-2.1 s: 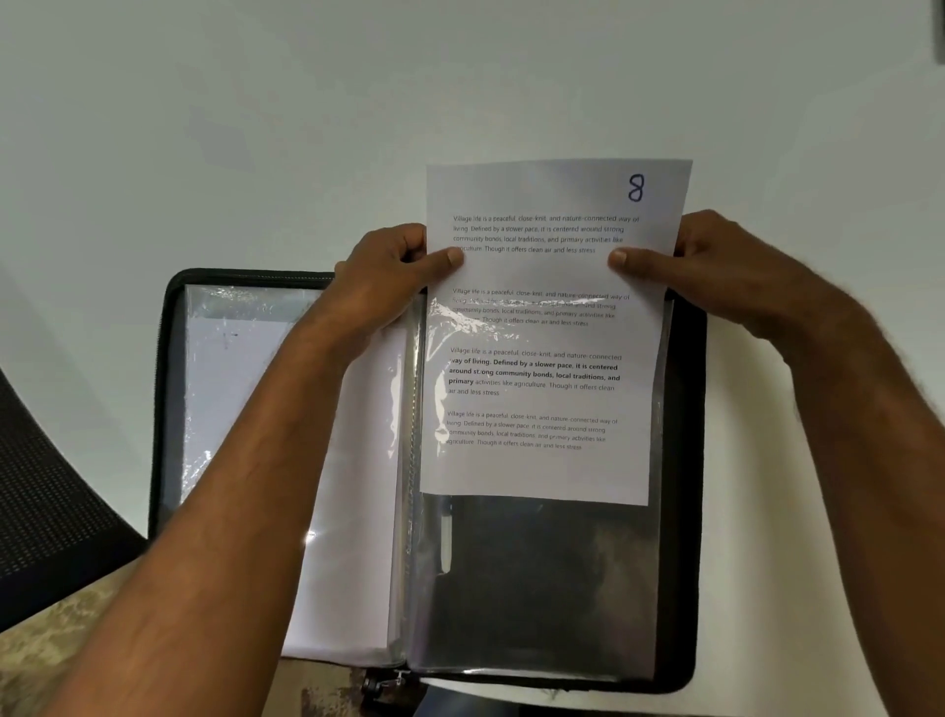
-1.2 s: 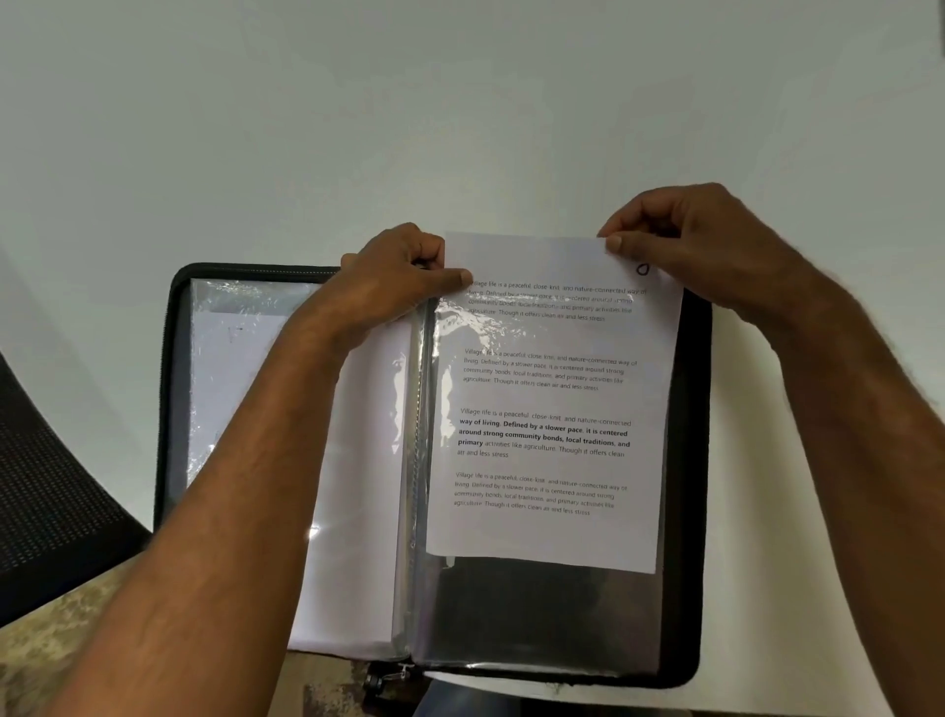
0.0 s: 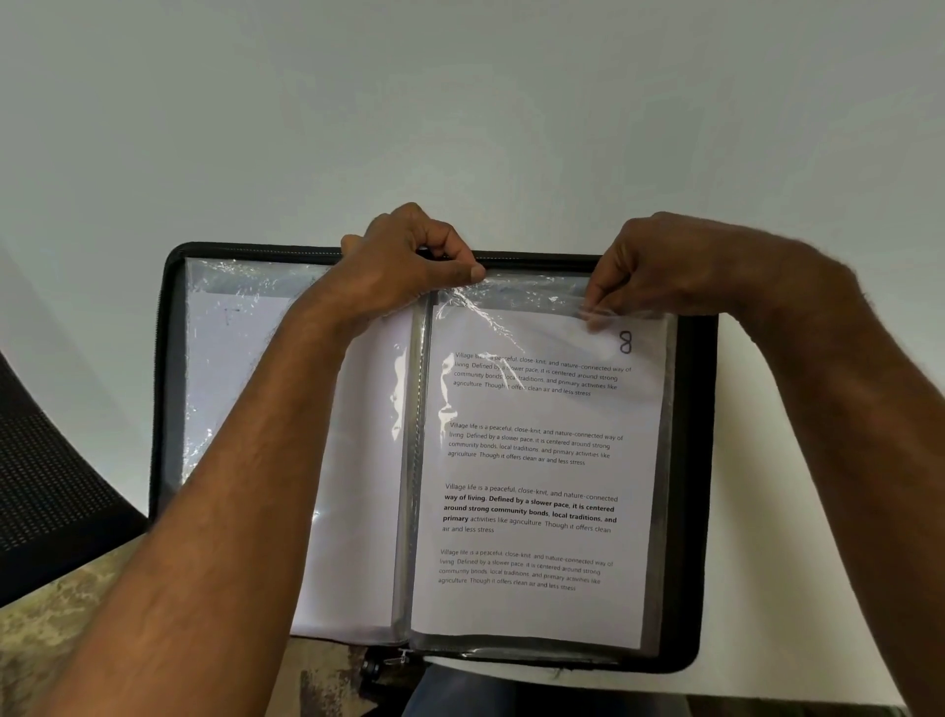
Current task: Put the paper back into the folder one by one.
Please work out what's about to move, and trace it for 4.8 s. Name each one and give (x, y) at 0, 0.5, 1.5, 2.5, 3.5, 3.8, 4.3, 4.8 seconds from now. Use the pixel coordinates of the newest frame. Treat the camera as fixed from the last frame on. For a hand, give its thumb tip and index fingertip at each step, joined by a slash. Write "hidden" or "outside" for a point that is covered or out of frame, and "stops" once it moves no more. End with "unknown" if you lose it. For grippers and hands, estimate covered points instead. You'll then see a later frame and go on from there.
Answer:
printed sheet numbered 8: (537, 476) (539, 480) (457, 504) (333, 439) (291, 450) stops
clear plastic folder sleeve: (537, 458) (542, 455) (472, 475) (344, 420) (293, 437) stops
left hand: (486, 266)/(471, 270) (490, 242)/(468, 274) (364, 380)/(372, 333) (248, 422)/(150, 370) (866, 392)/(854, 305) outside outside outside
right hand: (582, 322)/(579, 324) (592, 283)/(598, 290) (521, 406)/(442, 398) (329, 497)/(294, 459) outside outside outside outside

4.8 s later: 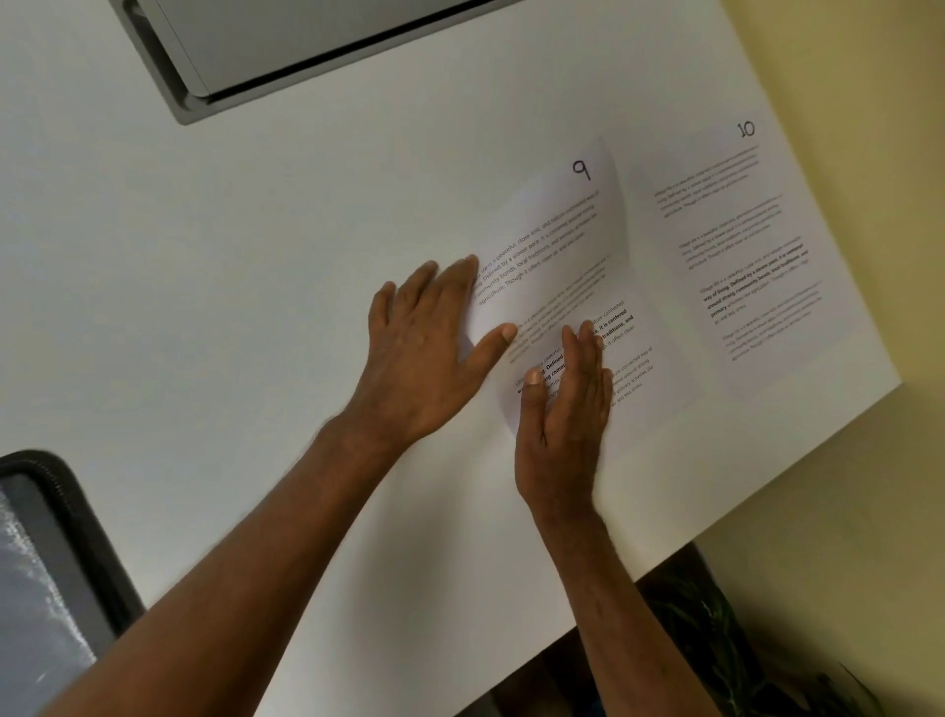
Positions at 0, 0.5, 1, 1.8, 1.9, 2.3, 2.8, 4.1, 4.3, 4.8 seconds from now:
printed sheet numbered 9: (569, 303) (466, 315) (250, 399) outside outside outside (12, 580) outside outside outside
clear plastic folder sleeve: (33, 621) (33, 621) (33, 621) (33, 621) (33, 621) (33, 621) (33, 621) (125, 650) (118, 651) (117, 661)
left hand: (506, 323)/(463, 259) (430, 370)/(394, 313) (188, 488)/(183, 429) outside outside outside outside outside outside outside
right hand: (540, 373)/(569, 335) (498, 379)/(531, 330) (357, 438)/(411, 377) outside/(90, 521) outside/(74, 527) outside (53, 573)/(53, 556) (8, 441)/(82, 400) (3, 423)/(75, 388) outside/(10, 365)

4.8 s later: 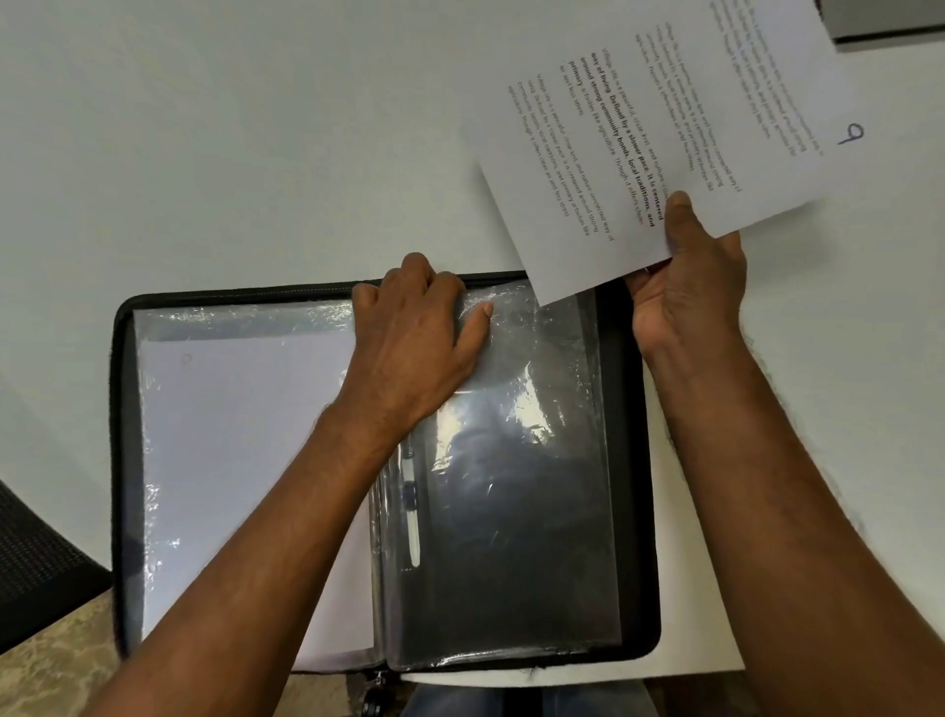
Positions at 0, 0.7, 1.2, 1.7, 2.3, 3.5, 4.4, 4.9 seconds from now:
printed sheet numbered 9: (659, 126) (647, 101) (595, 99) (514, 150) (522, 164) (499, 240) (494, 316) (493, 369)
left hand: (476, 302)/(453, 296) (467, 309)/(467, 295) (466, 315)/(468, 312) (459, 308)/(461, 294) (412, 296)/(404, 298) (399, 242)/(398, 268) (402, 260)/(391, 283) (413, 267)/(407, 271)
right hand: (661, 203)/(678, 197) (649, 174)/(668, 164) (606, 173)/(626, 155) (566, 209)/(564, 176) (578, 209)/(576, 185) (561, 260)/(548, 240) (551, 215)/(540, 210) (538, 226)/(538, 230)

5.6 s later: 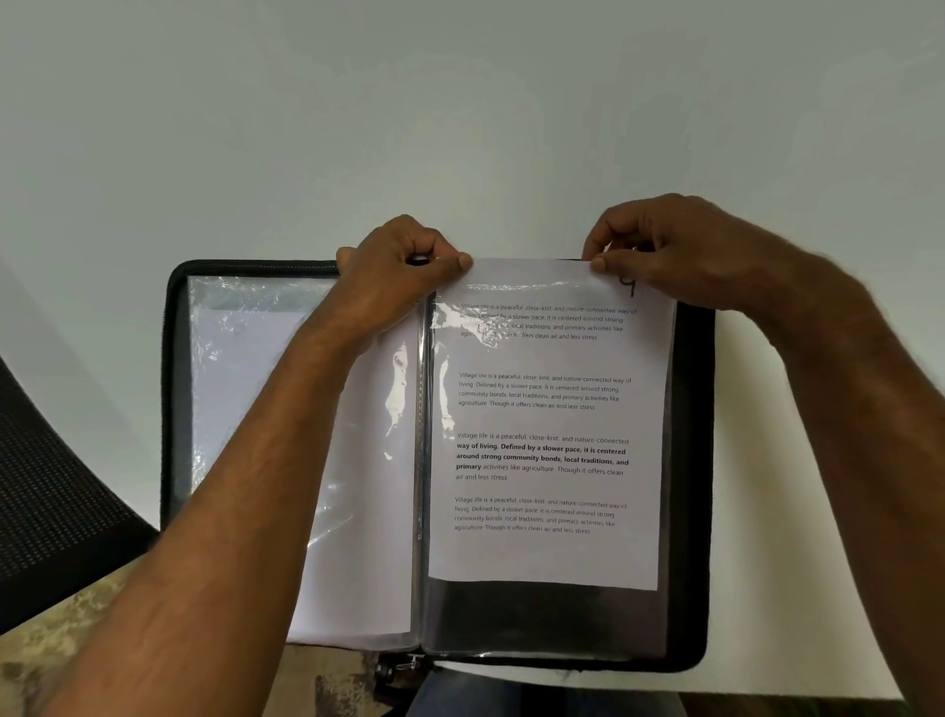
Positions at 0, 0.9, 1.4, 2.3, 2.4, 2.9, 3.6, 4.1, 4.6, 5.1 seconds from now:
printed sheet numbered 9: (548, 421) (543, 477) (551, 470) (355, 460) (341, 463) (332, 458) (301, 458) stops
clear plastic folder sleeve: (548, 466) (543, 459) (551, 454) (357, 447) (343, 449) (332, 443) (301, 445) stops
left hand: (473, 255)/(469, 269) (467, 255)/(458, 285) (477, 347)/(449, 279) (211, 400)/(268, 364) (198, 400)/(238, 365) (291, 449)/(191, 392) (796, 430)/(783, 343) outside outside outside
right hand: (593, 261)/(588, 263) (589, 310)/(601, 322) (616, 411)/(681, 339) (332, 475)/(289, 453) (300, 509)/(277, 467) (386, 520)/(364, 462) (899, 435)/(912, 387) outside outside outside

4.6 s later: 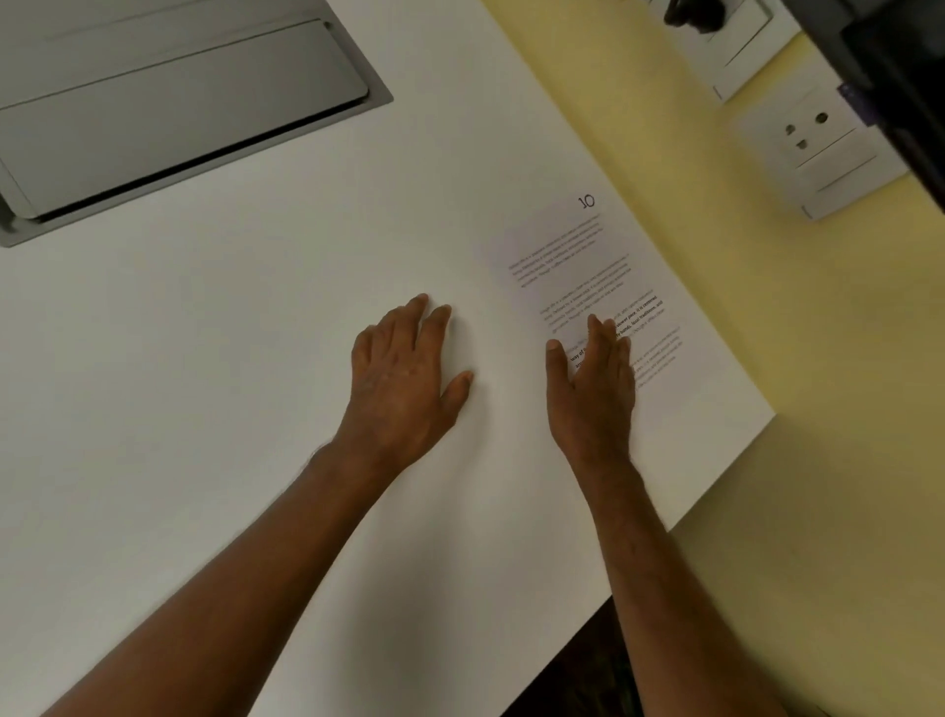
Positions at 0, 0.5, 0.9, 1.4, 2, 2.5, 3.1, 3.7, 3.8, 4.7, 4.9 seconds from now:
printed sheet numbered 10: (598, 308) (561, 303) (565, 295) (548, 298) (391, 368) (58, 542) outside outside outside outside outside
left hand: (468, 374)/(437, 314) (494, 285)/(448, 254) (515, 260)/(484, 251) (495, 295)/(463, 269) (320, 397)/(334, 355) outside outside outside outside outside outside
right hand: (556, 347)/(597, 318) (542, 355)/(573, 324) (544, 351)/(568, 322) (554, 343)/(570, 312) (460, 389)/(495, 350) (111, 540)/(163, 503) outside outside outside outside outside

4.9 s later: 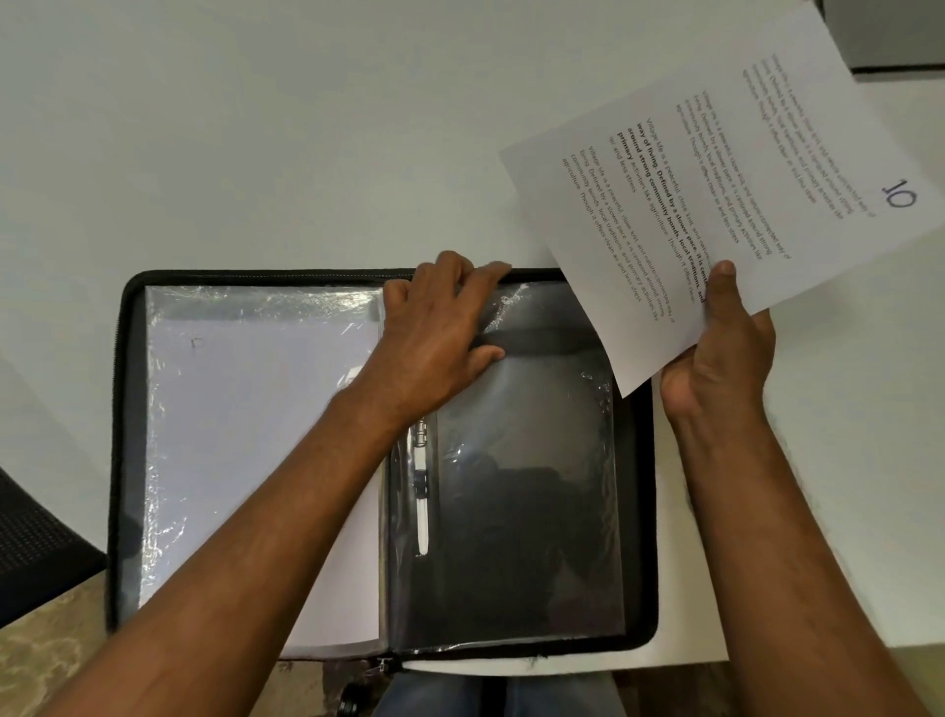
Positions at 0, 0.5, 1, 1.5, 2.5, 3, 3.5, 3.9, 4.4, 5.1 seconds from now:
printed sheet numbered 10: (701, 200) (722, 173) (697, 103) (601, 131) (558, 177) (561, 173) (556, 165) (535, 196) (523, 237) (510, 295)
left hand: (503, 349)/(497, 264) (523, 326)/(504, 282) (491, 322)/(500, 330) (508, 302)/(506, 309) (446, 289)/(432, 285) (407, 271)/(415, 240) (417, 260)/(413, 264) (424, 256)/(410, 270) (428, 256)/(409, 279) (420, 245)/(412, 266)
right hand: (712, 268)/(715, 264) (729, 244)/(729, 242) (674, 188)/(696, 177) (617, 203)/(632, 180) (597, 229)/(598, 201) (601, 227)/(599, 203) (603, 218)/(599, 191) (587, 231)/(582, 203) (582, 218)/(572, 210) (569, 239)/(556, 235)

